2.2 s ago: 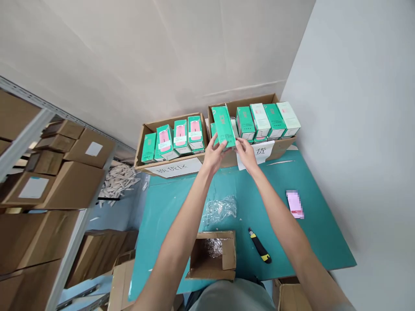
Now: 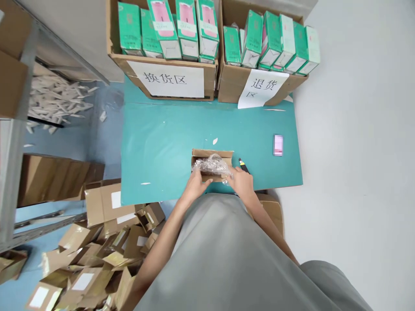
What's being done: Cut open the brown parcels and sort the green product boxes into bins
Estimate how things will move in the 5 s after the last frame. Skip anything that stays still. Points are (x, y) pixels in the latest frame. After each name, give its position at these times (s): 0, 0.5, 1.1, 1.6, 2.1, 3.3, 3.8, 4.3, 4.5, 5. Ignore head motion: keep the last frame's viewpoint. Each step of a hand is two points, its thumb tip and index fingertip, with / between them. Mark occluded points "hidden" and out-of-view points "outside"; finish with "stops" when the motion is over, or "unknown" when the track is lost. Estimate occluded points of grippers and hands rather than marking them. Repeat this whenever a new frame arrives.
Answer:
clear bubble wrap: (214, 165) (204, 165) (214, 164) (213, 165) (213, 167) (213, 167) (214, 174) (211, 170) (219, 170) (283, 209)
left hand: (212, 178)/(202, 160) (202, 171)/(203, 160) (213, 172)/(213, 166) (216, 177)/(213, 167) (213, 177)/(213, 167) (209, 172)/(208, 160) (212, 172)/(213, 165) unknown
right hand: (231, 174)/(228, 167) (210, 165)/(208, 160) (216, 173)/(214, 172) (216, 176)/(214, 172) (216, 176)/(215, 172) (216, 168)/(217, 160) (214, 171)/(214, 165) (211, 179)/(217, 164) (211, 183)/(226, 166) (281, 216)/(281, 206)

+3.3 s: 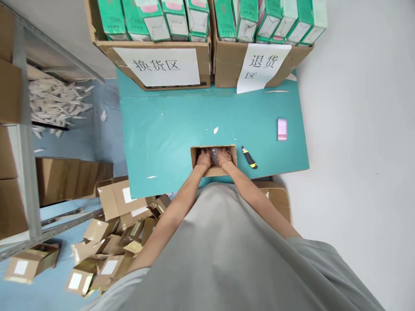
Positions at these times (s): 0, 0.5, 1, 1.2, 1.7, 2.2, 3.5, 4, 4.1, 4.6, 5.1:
brown cardboard parcel box: (214, 160) (214, 160) (214, 160) (214, 160) (214, 160) (214, 160) (209, 156) (211, 157) (212, 158) (208, 148) (213, 139)
clear bubble wrap: (215, 156) (217, 163) (213, 158) (220, 157) (286, 190) (295, 219) hidden hidden hidden hidden hidden
right hand: (218, 157)/(218, 149) (217, 160)/(216, 154) (213, 168)/(219, 152) (213, 172)/(227, 153) (287, 200)/(286, 190) (296, 225)/(299, 221) (216, 162)/(232, 149) unknown

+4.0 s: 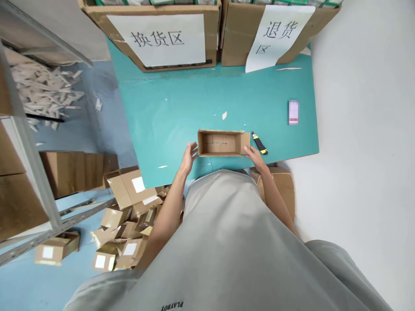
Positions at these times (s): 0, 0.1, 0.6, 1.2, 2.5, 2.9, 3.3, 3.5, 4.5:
brown cardboard parcel box: (222, 143) (223, 145) (219, 134) (223, 125) (209, 104) (213, 104) (216, 111) (222, 118) (196, 119)
left hand: (189, 142)/(199, 142) (193, 143)/(199, 142) (205, 155)/(203, 147) (213, 144)/(206, 138) unknown

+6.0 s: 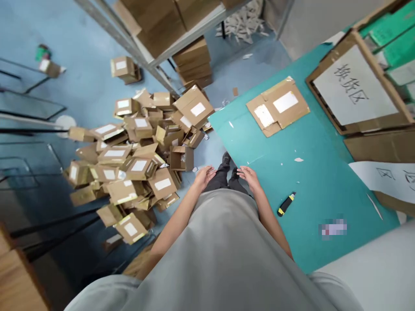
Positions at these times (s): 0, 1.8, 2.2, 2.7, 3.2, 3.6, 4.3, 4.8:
small brown cardboard parcel box: hidden (156, 129) (160, 129) (155, 117) (228, 136) (273, 170) (267, 171) (273, 170)
clear bubble wrap: hidden hidden hidden (161, 120) (230, 139) (272, 167) (265, 168) (273, 172)
left hand: (213, 165)/(210, 165) (167, 133)/(166, 131) (169, 132)/(169, 130) (147, 128)/(152, 129) (203, 148)/(206, 146) (263, 161)/(252, 159) (260, 165)/(274, 165) (264, 172)/(285, 164)
right hand: (240, 166)/(240, 167) (189, 173)/(197, 180) (192, 177)/(197, 185) (186, 163)/(191, 167) (247, 162)/(244, 161) (276, 182)/(273, 184) (264, 168)/(270, 164) (270, 182)/(273, 175)

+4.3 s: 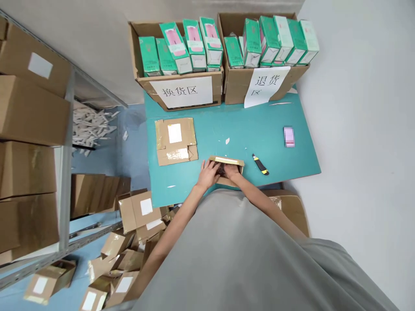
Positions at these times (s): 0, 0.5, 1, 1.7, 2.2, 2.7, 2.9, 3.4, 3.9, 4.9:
small brown cardboard parcel box: (226, 170) (226, 166) (222, 167) (222, 167) (222, 167) (225, 169) (225, 169) (222, 167) (223, 161) (225, 160)
clear bubble wrap: (224, 170) (227, 168) (256, 177) (310, 222) (302, 207) hidden hidden hidden hidden hidden
left hand: (218, 175)/(222, 164) (223, 176)/(223, 156) (255, 176)/(254, 170) (297, 216)/(294, 211) (285, 192)/(281, 188) (212, 167)/(206, 162) (212, 172)/(210, 168) (207, 169)/(207, 169) (209, 167)/(207, 168) (214, 169)/(210, 166)
right hand: (224, 171)/(223, 163) (234, 174)/(230, 168) (255, 187)/(255, 176) (306, 230)/(309, 224) (291, 205)/(291, 203) (236, 174)/(237, 172) (239, 172)/(239, 171) (236, 160)/(236, 166) (240, 162)/(239, 165) (235, 161)/(239, 160)

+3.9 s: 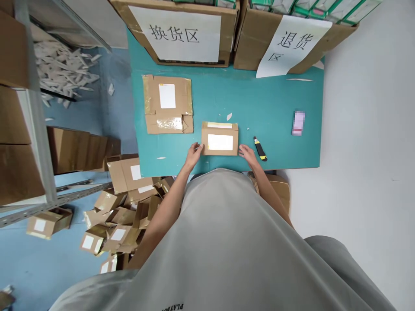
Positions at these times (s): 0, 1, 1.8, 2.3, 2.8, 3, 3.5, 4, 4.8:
small brown cardboard parcel box: (220, 139) (222, 138) (221, 139) (221, 139) (216, 142) (217, 143) (210, 139) (232, 133) (176, 105)
left hand: (203, 143)/(201, 144) (209, 146)/(204, 143) (207, 146)/(206, 151) (212, 148)/(211, 148) unknown
right hand: (238, 143)/(236, 146) (233, 142)/(237, 141) (233, 143)/(237, 141) (230, 145)/(238, 141) (226, 149)/(234, 137) (223, 147)/(236, 136) (226, 146)/(228, 139) (245, 136)/(243, 132) (222, 126)/(218, 127)

